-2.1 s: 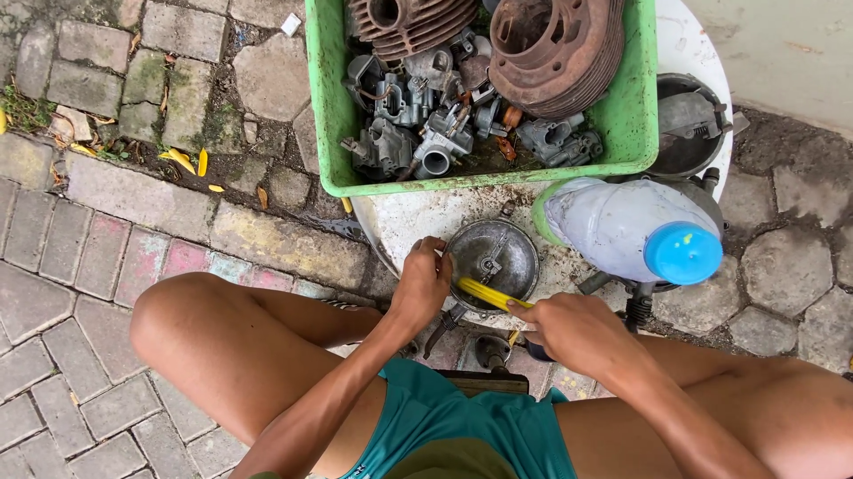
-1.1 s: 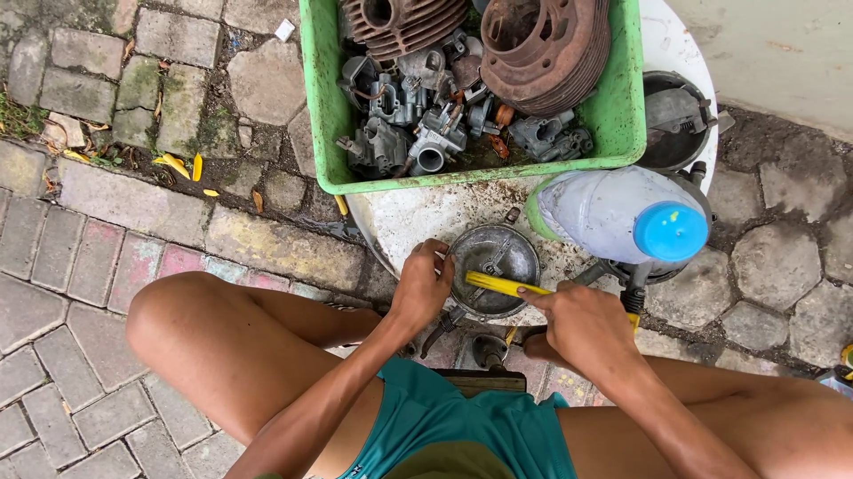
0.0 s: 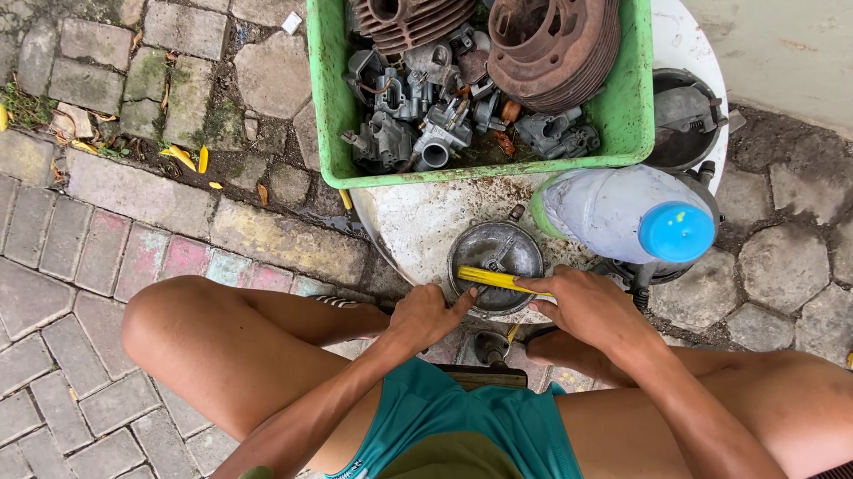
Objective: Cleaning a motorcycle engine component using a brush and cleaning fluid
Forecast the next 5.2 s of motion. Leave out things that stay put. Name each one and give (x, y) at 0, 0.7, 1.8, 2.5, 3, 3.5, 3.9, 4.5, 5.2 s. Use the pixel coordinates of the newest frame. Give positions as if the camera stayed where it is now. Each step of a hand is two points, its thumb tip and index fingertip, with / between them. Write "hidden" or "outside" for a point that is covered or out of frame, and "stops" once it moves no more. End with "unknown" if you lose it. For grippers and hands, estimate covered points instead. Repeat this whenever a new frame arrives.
yellow brush: (509, 282) (505, 280) (507, 264) (509, 283) (529, 258) (539, 260) (519, 290) (526, 276) (530, 267)
round gray metal engine cover: (494, 267) (493, 260) (480, 238) (476, 236) (476, 240) (480, 248) (482, 245) (479, 245) (476, 241)
left hand: (473, 294)/(442, 327) (481, 287)/(464, 318) (460, 284)/(447, 307) (456, 287)/(445, 308) (455, 289)/(447, 310) (460, 294)/(443, 322) (467, 293)/(447, 322) (466, 286)/(447, 319) (463, 286)/(450, 319)
right hand: (535, 304)/(517, 288) (530, 303)/(517, 286) (544, 288)/(514, 274) (542, 292)/(528, 291) (547, 285)/(543, 284) (562, 285)/(549, 279) (550, 312)/(537, 306) (548, 291)/(542, 289) (554, 286)/(545, 279)

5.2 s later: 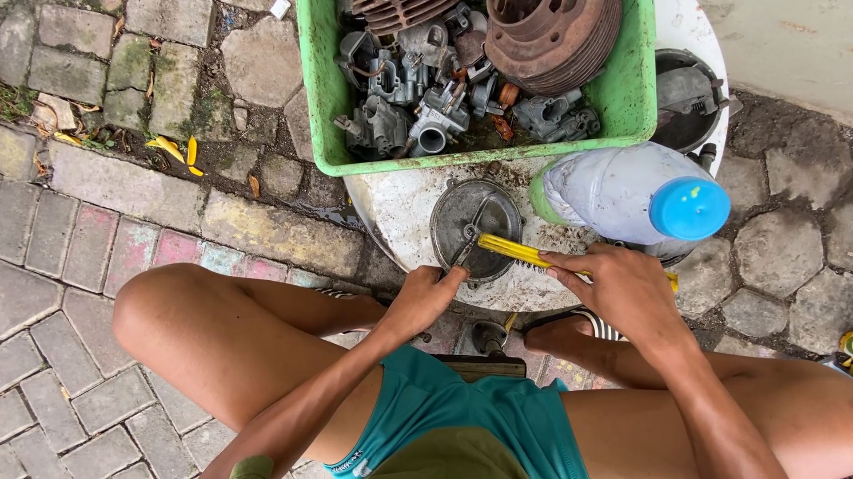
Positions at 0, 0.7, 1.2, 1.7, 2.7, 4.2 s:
yellow brush: (532, 255) (506, 255) (513, 245) (514, 244) (508, 268) (500, 261)
round gray metal engine cover: (476, 230) (489, 246) (491, 250) (490, 247) (500, 263) (486, 240)
left hand: (463, 276)/(450, 310) (472, 282)/(450, 321) (473, 286)/(454, 324) (474, 287)/(450, 323) (485, 304)/(476, 324) (478, 284)/(472, 305)
right hand: (556, 274)/(547, 267) (537, 278)/(519, 265) (540, 265)/(529, 255) (538, 264)/(529, 253) (533, 283)/(533, 277) (524, 277)/(518, 273)

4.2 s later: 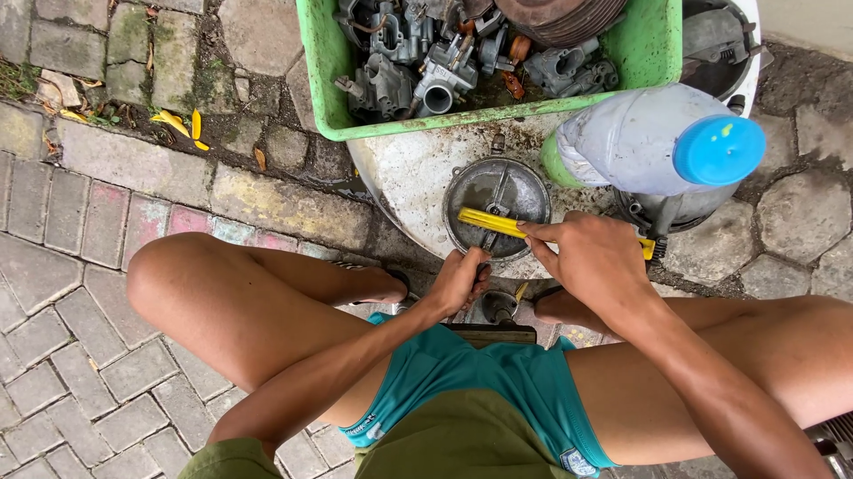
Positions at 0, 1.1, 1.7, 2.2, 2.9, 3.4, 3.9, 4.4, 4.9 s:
yellow brush: (512, 228) (513, 236) (513, 242) (533, 222) (525, 217) (542, 212) (528, 227) (530, 242) (530, 244)
left hand: (489, 253)/(483, 275) (491, 250)/(484, 275) (481, 270)/(463, 275) (503, 278)/(455, 220) (524, 271)/(451, 207) (525, 272)/(456, 203) (519, 266)/(455, 199) (527, 270)/(458, 202) (528, 270)/(459, 204)
right hand: (537, 243)/(530, 239) (543, 253)/(526, 246) (554, 270)/(526, 250) (589, 249)/(553, 234) (547, 244)/(540, 233) (555, 242)/(552, 237) (544, 244)/(540, 241) (552, 258)/(548, 255) (551, 252)/(549, 249)

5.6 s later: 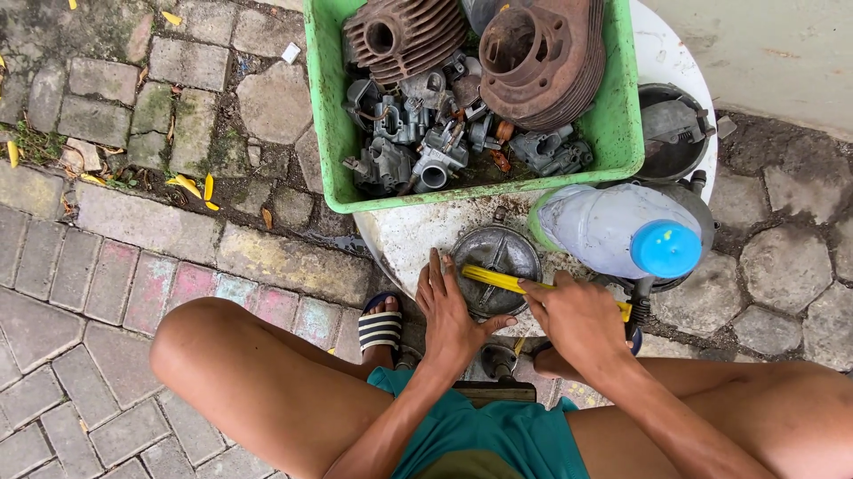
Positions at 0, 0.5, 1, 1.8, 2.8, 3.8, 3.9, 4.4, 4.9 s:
yellow brush: (512, 283) (507, 291) (502, 277) (520, 262) (517, 290) (512, 300) (519, 277) (506, 284) (501, 277)
left hand: (518, 325)/(451, 261) (514, 326)/(450, 258) (515, 325)/(447, 257) (516, 324)/(447, 255) (517, 327)/(448, 257) (502, 324)/(450, 254) (502, 325)/(449, 254) stops
right hand: (533, 303)/(528, 295) (525, 307)/(521, 301) (524, 296)/(519, 292) (546, 284)/(537, 277) (542, 309)/(539, 326) (543, 302)/(528, 303) (553, 296)/(537, 291) (533, 295)/(522, 295) (527, 293)/(522, 296)

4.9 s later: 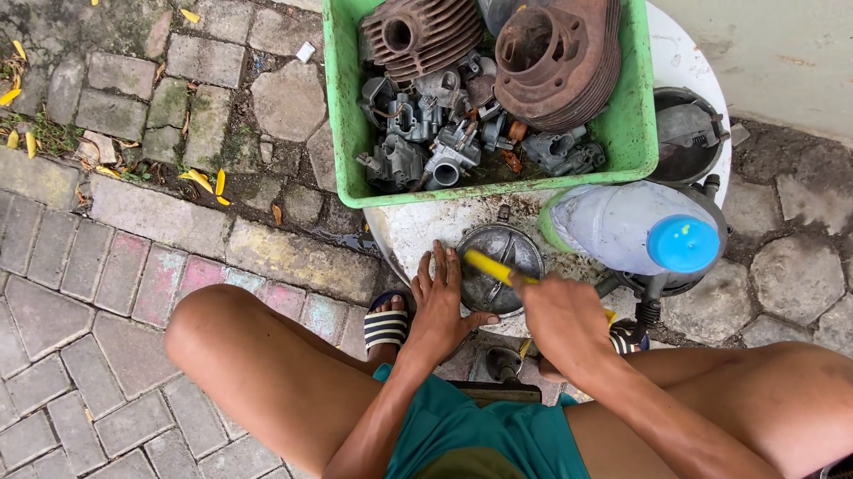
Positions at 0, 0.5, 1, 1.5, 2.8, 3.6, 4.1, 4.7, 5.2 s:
yellow brush: (508, 275) (506, 269) (506, 277) (505, 306) (518, 278) (520, 263) (513, 288) (520, 300) (520, 317)
right hand: (534, 292)/(529, 295) (529, 294)/(518, 299) (539, 307)/(526, 305) (534, 316)/(520, 308) (550, 294)/(539, 297) (556, 283)/(532, 276) (539, 308)/(524, 298) (567, 340)/(530, 316) (543, 355)/(528, 318)

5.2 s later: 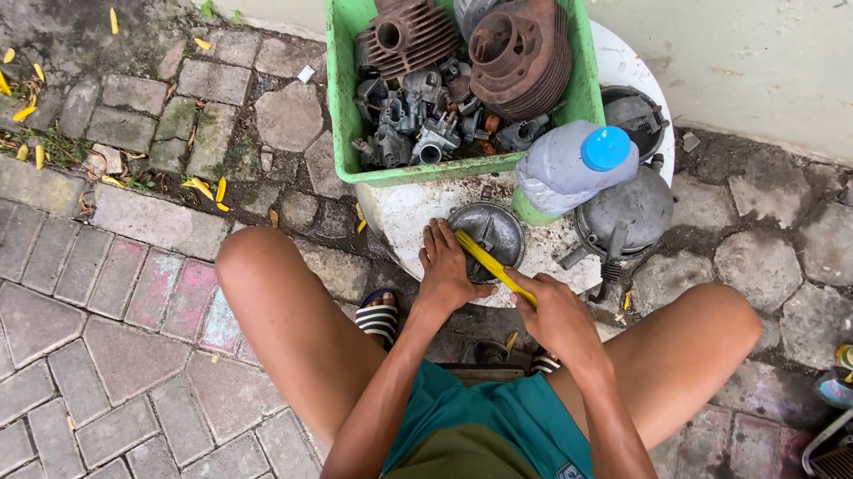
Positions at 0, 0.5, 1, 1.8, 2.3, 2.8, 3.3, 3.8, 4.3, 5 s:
yellow brush: (498, 270) (497, 280) (484, 269) (499, 257) (495, 259) (478, 259) (490, 250) (519, 230) (530, 261) (531, 260)
right hand: (520, 301)/(505, 272) (501, 311)/(508, 270) (488, 302)/(488, 261) (522, 279)/(511, 278) (513, 287)/(500, 292) (500, 296)/(486, 304) (523, 280)/(505, 276) (532, 249)/(527, 255) (553, 284)/(549, 293) (548, 289)/(540, 285)

